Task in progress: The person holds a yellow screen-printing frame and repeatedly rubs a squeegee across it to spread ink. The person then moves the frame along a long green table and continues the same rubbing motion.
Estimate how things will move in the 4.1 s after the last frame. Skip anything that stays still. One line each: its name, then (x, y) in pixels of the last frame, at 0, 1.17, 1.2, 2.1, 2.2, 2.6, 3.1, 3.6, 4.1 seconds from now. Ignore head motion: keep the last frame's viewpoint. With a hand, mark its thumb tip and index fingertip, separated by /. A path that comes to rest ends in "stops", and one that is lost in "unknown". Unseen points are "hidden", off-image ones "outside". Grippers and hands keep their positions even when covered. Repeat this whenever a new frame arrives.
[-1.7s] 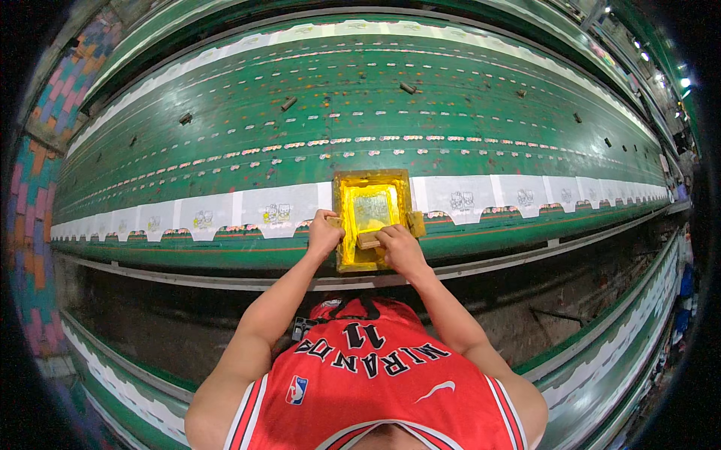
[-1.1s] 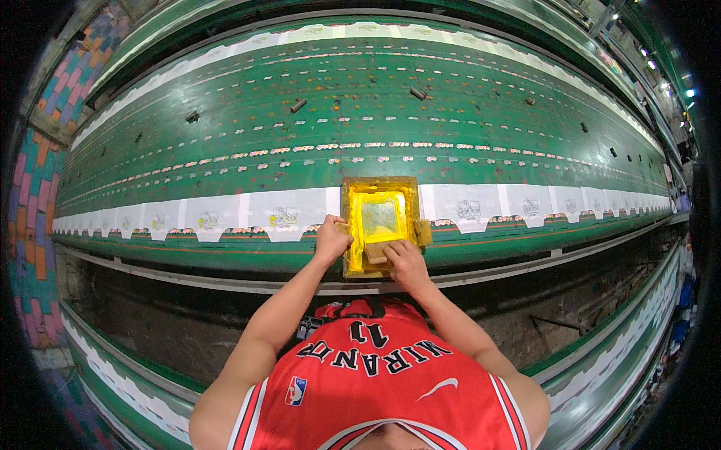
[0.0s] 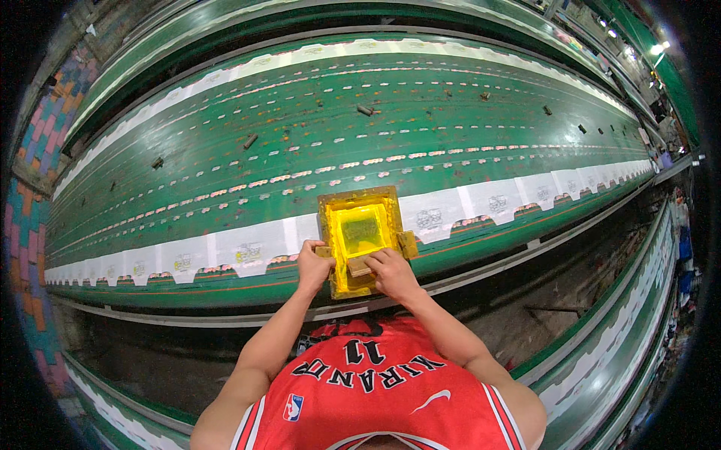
yellow screen-printing frame: (362, 240) (427, 235) stops
wooden squeegee: (363, 264) (434, 253) (434, 254) (441, 262) (441, 262) (438, 261) (438, 259) (421, 203) (438, 254)
left hand: (334, 259)/(322, 245) (402, 250)/(389, 237) stops
right hand: (377, 275)/(369, 261) (445, 259)/(438, 249) (445, 259)/(438, 249) (455, 270)/(446, 257) (455, 270)/(446, 258) (453, 269)/(444, 256) (452, 267)/(443, 255) (431, 203)/(425, 199) (450, 262)/(444, 251)

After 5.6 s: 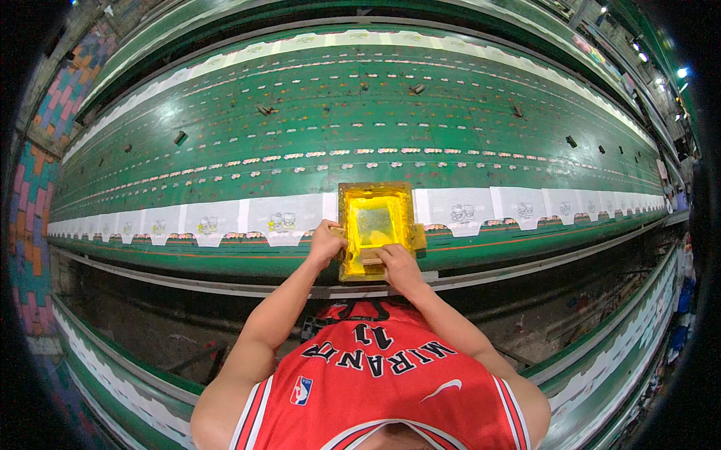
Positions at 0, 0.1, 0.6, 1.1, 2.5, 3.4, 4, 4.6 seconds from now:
yellow screen-printing frame: (375, 231) (376, 231) (376, 231) (375, 231) (457, 226) (459, 226) (513, 218) (519, 220)
wooden squeegee: (375, 255) (377, 255) (371, 217) (375, 256) (469, 257) (466, 247) (523, 234) (528, 238)
left hand: (344, 243)/(337, 227) (347, 243)/(339, 228) (347, 242)/(338, 228) (346, 243)/(338, 228) (433, 238)/(422, 225) (435, 237)/(425, 224) (495, 230)/(486, 217) (502, 231)/(493, 219)
right hand: (387, 263)/(379, 252) (388, 264)/(381, 253) (383, 221)/(376, 210) (387, 265)/(378, 251) (479, 263)/(474, 253) (475, 253)/(470, 244) (531, 239)/(528, 232) (534, 243)/(532, 236)

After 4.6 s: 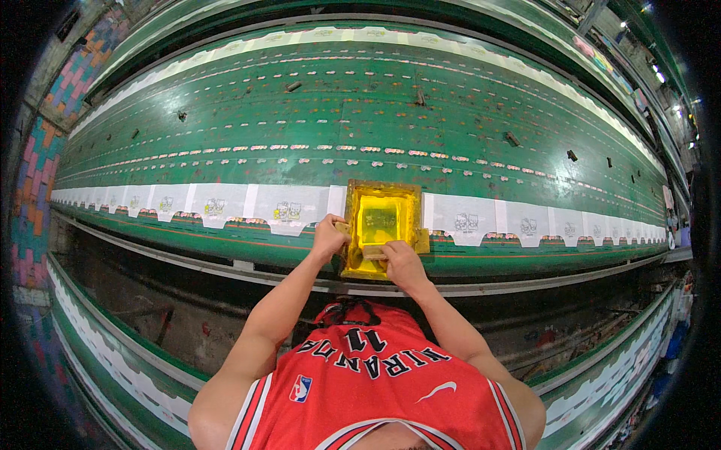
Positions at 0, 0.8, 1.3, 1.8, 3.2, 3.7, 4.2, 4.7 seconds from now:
yellow screen-printing frame: (382, 228) (382, 229) (384, 229) (386, 227) (462, 232) stops
wooden squeegee: (377, 252) (377, 256) (380, 206) (382, 251) (465, 253) (467, 274) stops
left hand: (350, 239)/(343, 224) (350, 241)/(343, 223) (352, 238)/(345, 223) (357, 238)/(349, 222) (435, 243)/(426, 228) stops
right hand: (389, 261)/(385, 251) (389, 264)/(382, 253) (388, 210)/(386, 204) (396, 260)/(390, 249) (475, 262)/(471, 252) (470, 287)/(468, 269) (450, 241)/(451, 218) (448, 241)/(449, 219)

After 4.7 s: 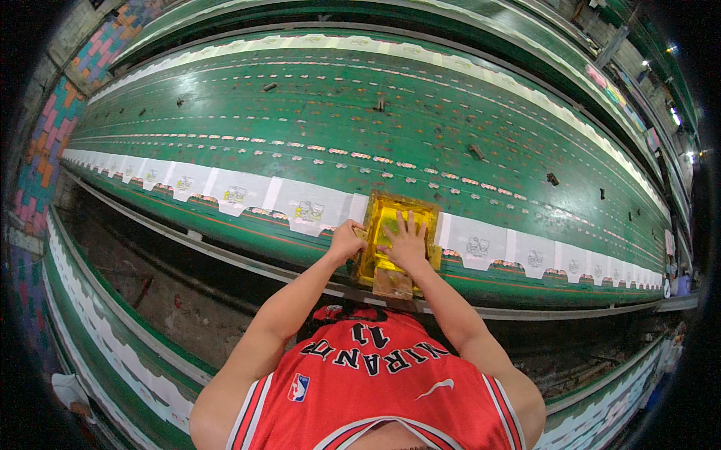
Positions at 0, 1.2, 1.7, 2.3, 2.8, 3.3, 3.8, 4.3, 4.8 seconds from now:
wooden squeegee: (393, 283) (393, 283) (393, 283) (393, 283) (392, 282) (391, 282) (390, 271) (391, 277) (401, 214)
right hand: (380, 247)/(387, 225) (386, 239)/(390, 221) (395, 220)/(404, 195) (396, 254)/(406, 238) (382, 303)/(394, 289) (395, 299)/(394, 283) (400, 282)/(396, 271) (401, 287)/(396, 277) (408, 218)/(407, 215)

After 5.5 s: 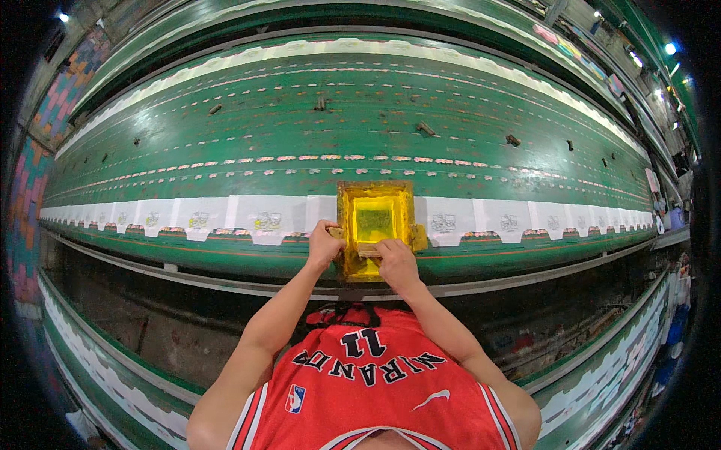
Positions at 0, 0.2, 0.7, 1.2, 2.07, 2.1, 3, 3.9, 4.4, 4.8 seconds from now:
yellow screen-printing frame: (375, 229) (411, 230) (438, 234) (440, 232) (440, 237) (442, 237) (494, 227) (503, 231) stops
wooden squeegee: (373, 249) (409, 248) (438, 252) (439, 255) (437, 214) (439, 221) (496, 247) (505, 252) (505, 262) (499, 211)
left hand: (345, 243)/(335, 228) (380, 241)/(371, 225) (409, 243)/(401, 226) (411, 243)/(402, 227) (414, 245)/(404, 231) (414, 245)/(404, 232) (472, 239)/(463, 225) (483, 242)/(474, 229) stops
right hand: (385, 258)/(378, 249) (422, 257)/(415, 248) (453, 258)/(447, 249) (455, 261)/(449, 251) (450, 220)/(446, 215) (451, 224)/(446, 218) (511, 252)/(508, 244) (519, 257)/(516, 248) (520, 267)/(517, 258) (512, 213)/(509, 209)

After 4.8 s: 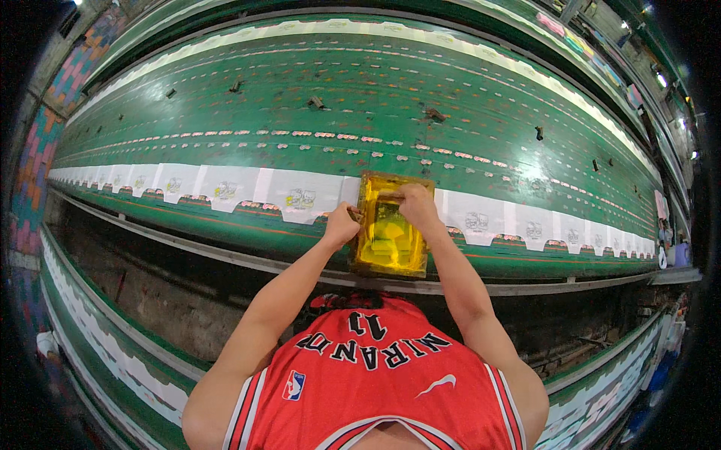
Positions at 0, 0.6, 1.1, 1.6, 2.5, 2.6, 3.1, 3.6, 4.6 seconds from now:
yellow screen-printing frame: (393, 224) (394, 223) (463, 228) (469, 230) (472, 230) (473, 231) (472, 232) (480, 228) (527, 237)
wooden squeegee: (393, 196) (387, 245) (463, 252) (473, 254) (475, 263) (475, 245) (473, 229) (484, 250) (532, 259)
left hand: (358, 227)/(354, 210) (361, 229)/(356, 211) (434, 240)/(426, 222) (443, 240)/(435, 221) (445, 242)/(438, 224) (446, 241)/(439, 224) (446, 241)/(438, 224) (453, 239)/(445, 222) (507, 246)/(500, 231)
right hand: (404, 199)/(399, 194) (402, 252)/(396, 244) (473, 258)/(470, 249) (483, 261)/(480, 253) (485, 270)/(480, 261) (483, 253)/(478, 243) (483, 237)/(479, 229) (494, 257)/(490, 249) (539, 265)/(536, 256)

